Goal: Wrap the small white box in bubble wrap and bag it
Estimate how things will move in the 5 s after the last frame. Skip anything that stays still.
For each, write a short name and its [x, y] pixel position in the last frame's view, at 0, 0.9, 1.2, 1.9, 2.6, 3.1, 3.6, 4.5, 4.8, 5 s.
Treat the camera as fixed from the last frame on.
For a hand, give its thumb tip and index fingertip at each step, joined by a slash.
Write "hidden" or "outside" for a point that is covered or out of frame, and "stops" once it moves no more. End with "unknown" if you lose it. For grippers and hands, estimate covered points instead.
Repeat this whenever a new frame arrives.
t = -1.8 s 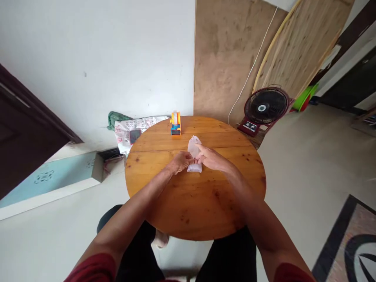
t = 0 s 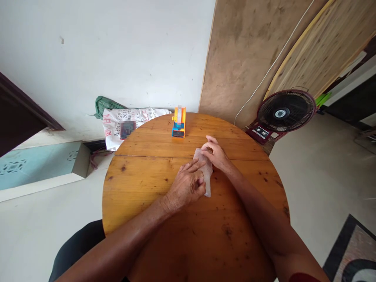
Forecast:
bubble wrap sheet: [204, 170] [203, 166] [201, 166] [200, 165] [201, 167] [202, 176] [200, 189] stops
strip of clear tape: hidden [206, 141] [204, 142] [206, 143] [208, 145] hidden hidden hidden [198, 206] [199, 207]
left hand: [200, 184]/[199, 187] [201, 183]/[199, 187] [201, 182]/[199, 187] [201, 182]/[205, 178] [201, 182]/[203, 175] [200, 181]/[192, 163] [196, 182]/[197, 178] [187, 202]/[196, 183] [190, 196]/[205, 177] [193, 194]/[207, 178]
right hand: [202, 152]/[202, 149] [202, 154]/[203, 154] [200, 153]/[204, 155] [199, 153]/[203, 154] [200, 157]/[201, 152] [205, 174]/[208, 171] [202, 194]/[200, 191] [204, 217]/[196, 195] [204, 215]/[197, 193] [207, 211]/[198, 192]

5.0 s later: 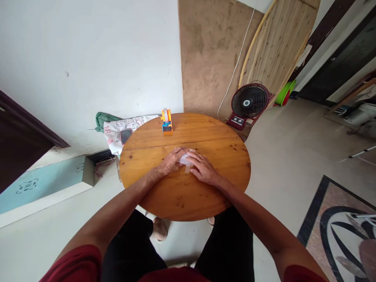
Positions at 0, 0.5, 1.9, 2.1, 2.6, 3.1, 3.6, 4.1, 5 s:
bubble wrap sheet: [186, 160] [189, 146] [191, 151] stops
left hand: [183, 163]/[190, 151] [190, 145]/[190, 147] [196, 152]/[195, 149] [196, 152]/[194, 150] [193, 147]/[194, 148] [188, 141]/[193, 147] [188, 139]/[192, 143] [185, 138]/[187, 139] [190, 148]/[188, 141]
right hand: [192, 170]/[184, 158] [191, 150]/[190, 141] [195, 143]/[194, 145] [195, 145]/[193, 147] [195, 146]/[190, 148] [192, 152]/[188, 144] [192, 153]/[193, 136] [191, 156]/[190, 141] [191, 154]/[189, 143]

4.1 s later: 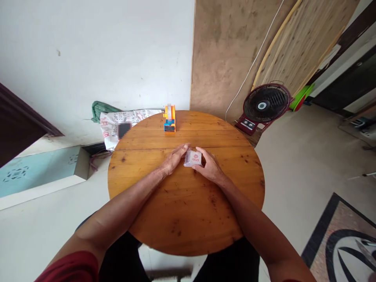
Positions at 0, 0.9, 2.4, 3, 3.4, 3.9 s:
left hand: [190, 146]/[192, 145] [195, 158]/[193, 148] [193, 162]/[194, 156] [191, 168]/[192, 147] [194, 170]/[195, 157] [195, 160]/[193, 153]

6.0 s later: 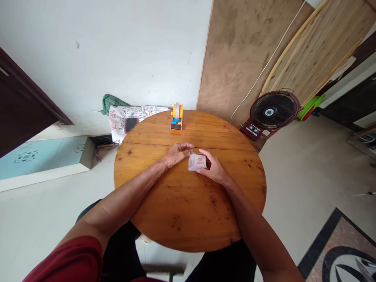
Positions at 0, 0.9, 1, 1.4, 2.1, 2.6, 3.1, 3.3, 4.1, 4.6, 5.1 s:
left hand: [196, 151]/[194, 149] [195, 151]/[194, 146] [193, 149]/[191, 145] [189, 152]/[192, 149] [196, 158]/[196, 153] [197, 156]/[196, 150] [198, 155]/[194, 154] [199, 159]/[196, 155] stops
right hand: [198, 170]/[198, 150] [202, 166]/[202, 149] [204, 164]/[203, 151] [203, 162]/[202, 153] [201, 167]/[200, 153] [200, 167]/[199, 153] [201, 169]/[201, 149] [200, 168]/[200, 151] [199, 167]/[199, 152] [201, 164]/[200, 153] [205, 159]/[203, 155]

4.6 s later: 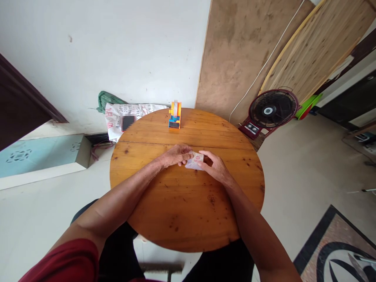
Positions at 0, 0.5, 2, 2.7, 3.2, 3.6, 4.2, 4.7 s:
bubble wrap sheet: [195, 161] [196, 161] [194, 172] [194, 172] [194, 171] [194, 158] stops
left hand: [196, 157]/[194, 154] [196, 158]/[195, 154] [196, 160]/[193, 158] [197, 162]/[195, 170] [197, 162]/[201, 161] [193, 151]/[197, 147] [190, 155]/[191, 151] [191, 156]/[193, 152]
right hand: [199, 163]/[198, 152] [203, 159]/[201, 154] [217, 148]/[215, 151] [216, 148]/[214, 150] [217, 146]/[213, 149] [212, 150]/[210, 150] [203, 157]/[202, 153] [202, 160]/[200, 150]

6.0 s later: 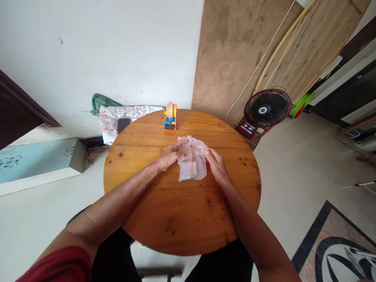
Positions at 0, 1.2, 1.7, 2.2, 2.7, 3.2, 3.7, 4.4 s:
strip of clear tape: hidden hidden [187, 136] [197, 136] [196, 138] hidden hidden [192, 139]
left hand: [188, 156]/[191, 142] [192, 154]/[186, 143] [182, 147]/[180, 147] [174, 140]/[174, 141] [175, 138]/[169, 132] [189, 156]/[190, 154] [185, 147]/[179, 155] [188, 172]/[190, 177]
right hand: [206, 151]/[202, 149] [213, 152]/[201, 147] [214, 151]/[204, 145] [215, 147]/[210, 145] [206, 151]/[205, 147] [210, 148]/[205, 162] [209, 149]/[203, 158] [207, 156]/[205, 155]

